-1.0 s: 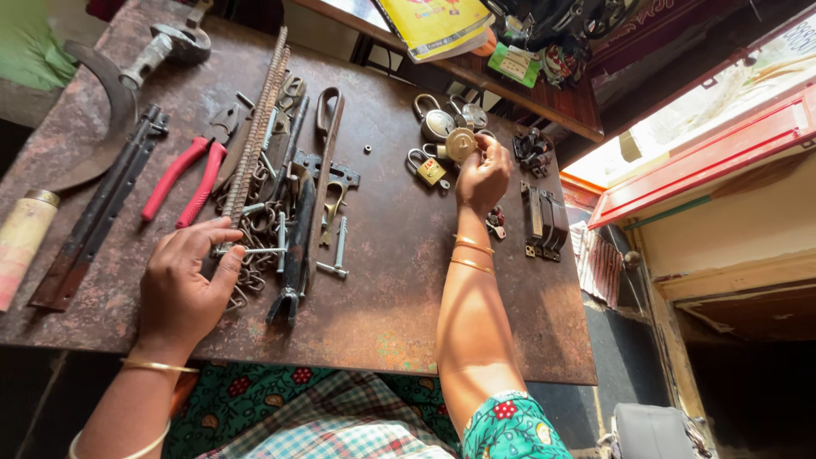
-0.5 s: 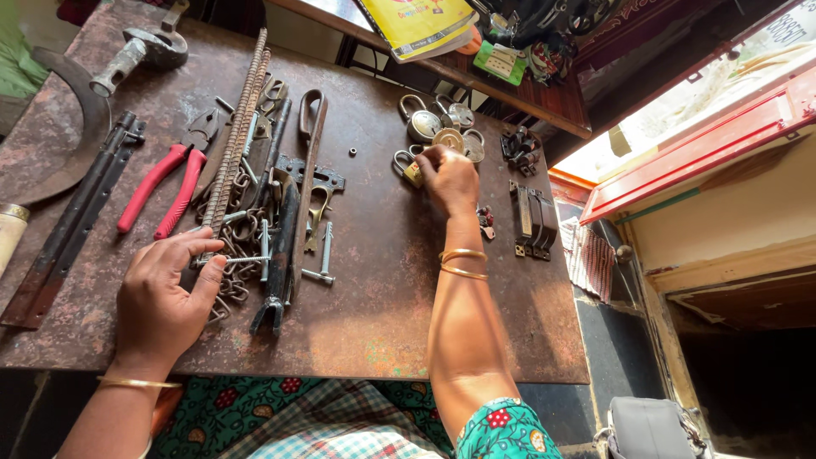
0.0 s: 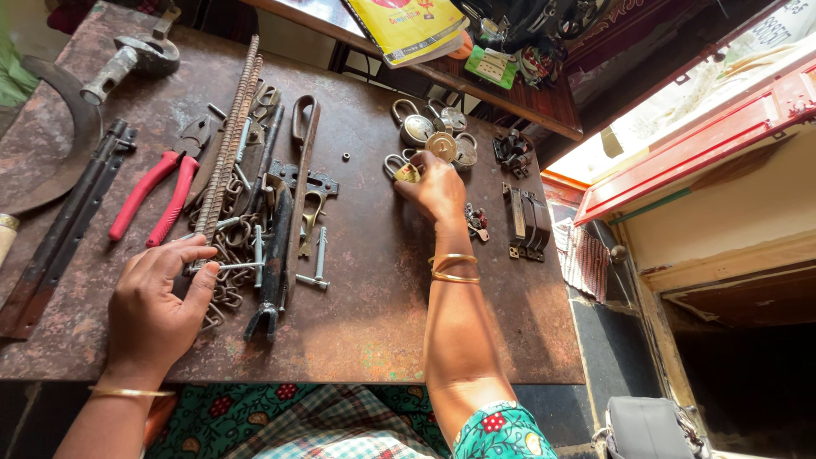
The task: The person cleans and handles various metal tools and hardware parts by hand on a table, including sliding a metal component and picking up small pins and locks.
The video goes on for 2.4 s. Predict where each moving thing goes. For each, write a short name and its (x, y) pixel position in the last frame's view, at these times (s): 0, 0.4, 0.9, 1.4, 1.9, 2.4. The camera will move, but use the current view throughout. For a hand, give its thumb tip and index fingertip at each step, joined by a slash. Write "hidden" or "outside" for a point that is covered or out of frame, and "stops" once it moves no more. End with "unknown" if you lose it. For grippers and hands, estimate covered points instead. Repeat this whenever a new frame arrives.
small square brass padlock: (405, 173) (457, 145) (479, 150) (466, 138) stops
left hand: (214, 265)/(208, 253) (216, 258)/(209, 252) (223, 258)/(213, 249) (223, 257)/(215, 247) (221, 257)/(214, 247) (190, 257)/(183, 243)
right hand: (396, 183)/(413, 161) (443, 148)/(459, 139) (471, 152)/(487, 148) (474, 155)/(478, 145) (471, 145)/(481, 130) (344, 167)/(330, 143)

